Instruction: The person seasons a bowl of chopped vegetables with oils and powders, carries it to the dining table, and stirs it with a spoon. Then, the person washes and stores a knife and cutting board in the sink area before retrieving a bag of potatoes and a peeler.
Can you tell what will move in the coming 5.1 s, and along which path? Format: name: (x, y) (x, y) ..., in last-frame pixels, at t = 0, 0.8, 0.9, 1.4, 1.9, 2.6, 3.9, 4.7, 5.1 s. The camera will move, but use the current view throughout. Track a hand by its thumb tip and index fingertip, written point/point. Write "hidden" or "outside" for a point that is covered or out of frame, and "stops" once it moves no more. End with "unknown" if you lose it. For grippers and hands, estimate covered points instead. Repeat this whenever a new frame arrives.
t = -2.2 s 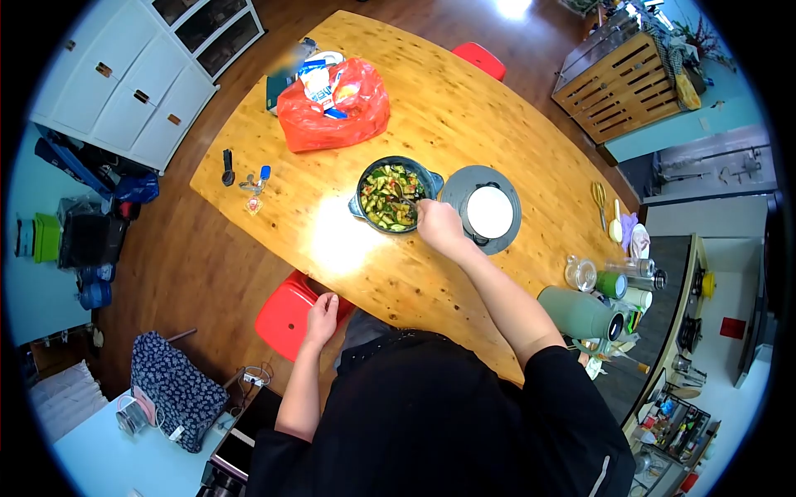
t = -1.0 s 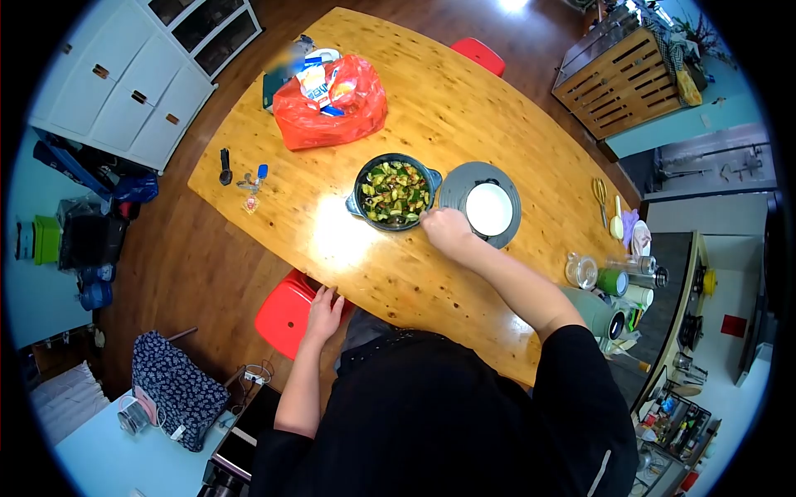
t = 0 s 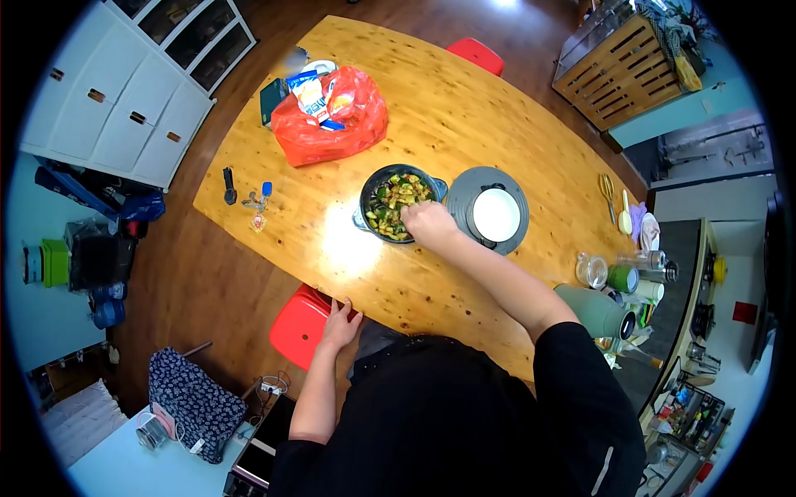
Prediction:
metal spoon: hidden hidden hidden (423, 200) (429, 226) (434, 195) (431, 219) (436, 210) (438, 206)
right hand: (414, 222)/(414, 218) (427, 219)/(428, 215) (429, 212)/(429, 208) (435, 215)/(432, 211) (453, 238)/(451, 235) (448, 208)/(447, 205) (456, 239)/(447, 231) (428, 205)/(428, 202) (439, 227)/(443, 230)

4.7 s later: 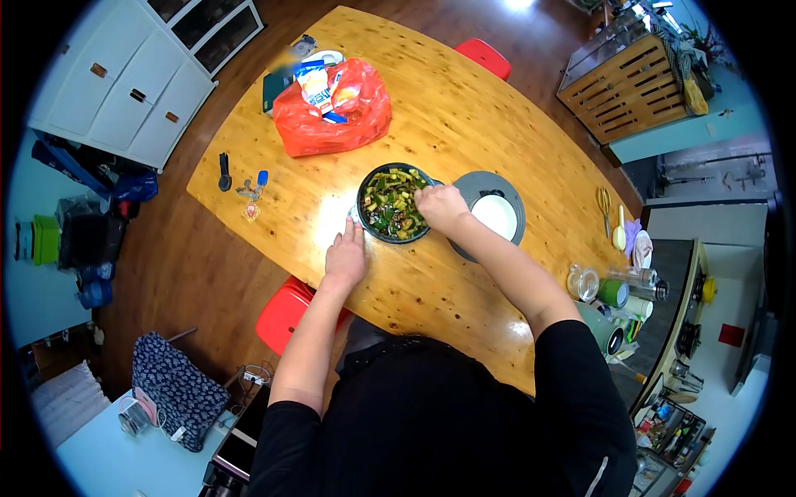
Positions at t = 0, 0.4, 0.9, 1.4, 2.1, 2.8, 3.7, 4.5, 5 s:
metal spoon: (434, 213) (436, 209) (412, 223) (378, 210) (431, 186) (408, 218) (390, 205) (409, 202) (431, 233)
right hand: (426, 207)/(427, 204) (436, 230)/(439, 233) (422, 224)/(418, 229) (407, 228)/(400, 218) (449, 209)/(439, 197) (440, 238)/(429, 226) (411, 227)/(408, 216) (425, 222)/(422, 215) (454, 250)/(444, 239)

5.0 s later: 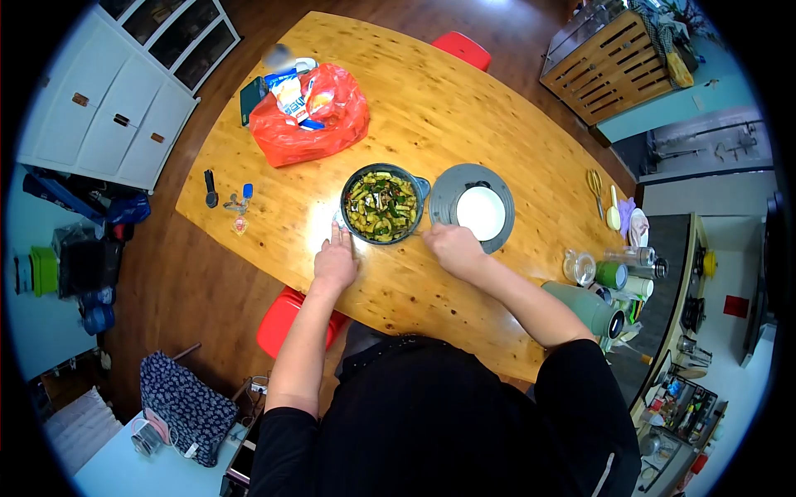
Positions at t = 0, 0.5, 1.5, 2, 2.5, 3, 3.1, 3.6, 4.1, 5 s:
metal spoon: (417, 231) (395, 203) (412, 217) (381, 231) (395, 193) (375, 213) (383, 218) (405, 205) (404, 198) (417, 217)
right hand: (441, 246)/(430, 236) (417, 221)/(414, 212) (427, 229)/(432, 233) (391, 227)/(386, 232) (417, 210)/(417, 207) (397, 229)/(390, 216) (411, 236)/(400, 221) (420, 228)/(417, 219) (426, 221)/(420, 206) (437, 243)/(431, 234)

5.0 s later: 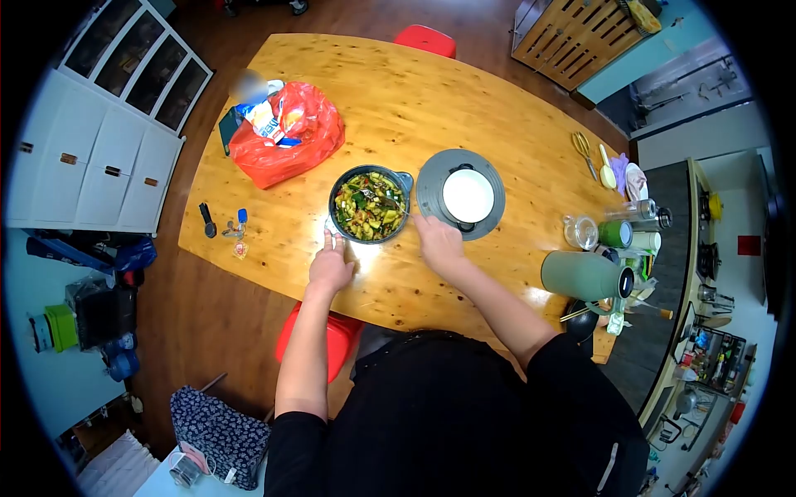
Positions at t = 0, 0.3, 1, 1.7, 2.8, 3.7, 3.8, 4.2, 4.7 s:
metal spoon: (402, 210) (399, 214) (413, 235) (474, 211) (503, 311) (596, 452) (601, 449) (630, 446) (645, 443)
small white pot with black handles: (468, 196) (468, 196) (468, 196) (468, 196) (481, 303) (582, 441) (587, 439) (615, 441) (634, 438)
left hand: (352, 265)/(336, 235) (352, 264)/(336, 235) (346, 241)/(339, 239) (358, 186)/(371, 193) (427, 301)/(427, 290) (591, 429)/(590, 424) (602, 426)/(600, 421) (634, 436)/(633, 433) (648, 417)/(647, 413)
right hand: (426, 232)/(419, 224) (426, 244)/(421, 230) (426, 264)/(426, 258) (467, 241)/(463, 244) (492, 318)/(493, 299) (574, 451)/(577, 444) (578, 450)/(582, 443) (608, 450)/(610, 445) (627, 447)/(628, 444)

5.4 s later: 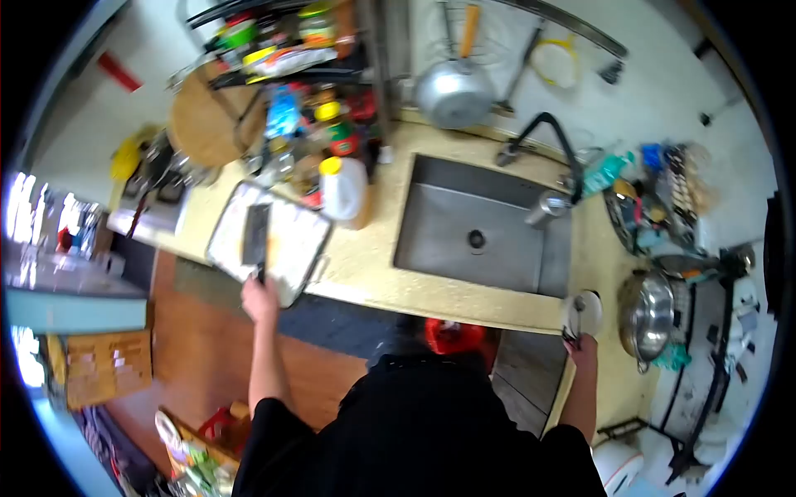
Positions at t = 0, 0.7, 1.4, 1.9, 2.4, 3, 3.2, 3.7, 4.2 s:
dark kitchen knife: (256, 239) (266, 288) (524, 246) (519, 229) (509, 223) (525, 239) (504, 250) (518, 280) (534, 289)
left hand: (270, 280)/(252, 276) (283, 332)/(271, 334) (505, 268)/(506, 259) (520, 274)/(517, 252) (322, 313)/(320, 309) (259, 292)/(271, 285) (256, 285)/(272, 279) (257, 287)/(268, 281) (381, 315)/(379, 303)
right hand: (577, 333)/(573, 326) (556, 190)/(554, 179) (558, 246)/(559, 242) (517, 244)/(512, 245) (535, 251)/(538, 244) (547, 267)/(550, 262) (526, 276)/(537, 273) (509, 284)/(519, 284) (554, 340)/(563, 337)

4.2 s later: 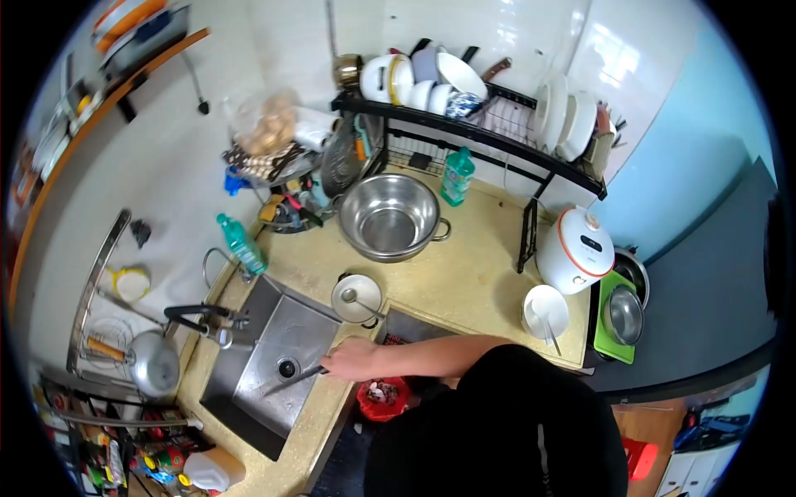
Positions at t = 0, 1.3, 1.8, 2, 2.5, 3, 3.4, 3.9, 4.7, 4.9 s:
dark kitchen knife: (294, 380) hidden hidden hidden hidden (474, 73) stops
patterned cutting board with black rim: hidden hidden hidden hidden (321, 397) (272, 374) (265, 366) (250, 366) (251, 365) (254, 348)

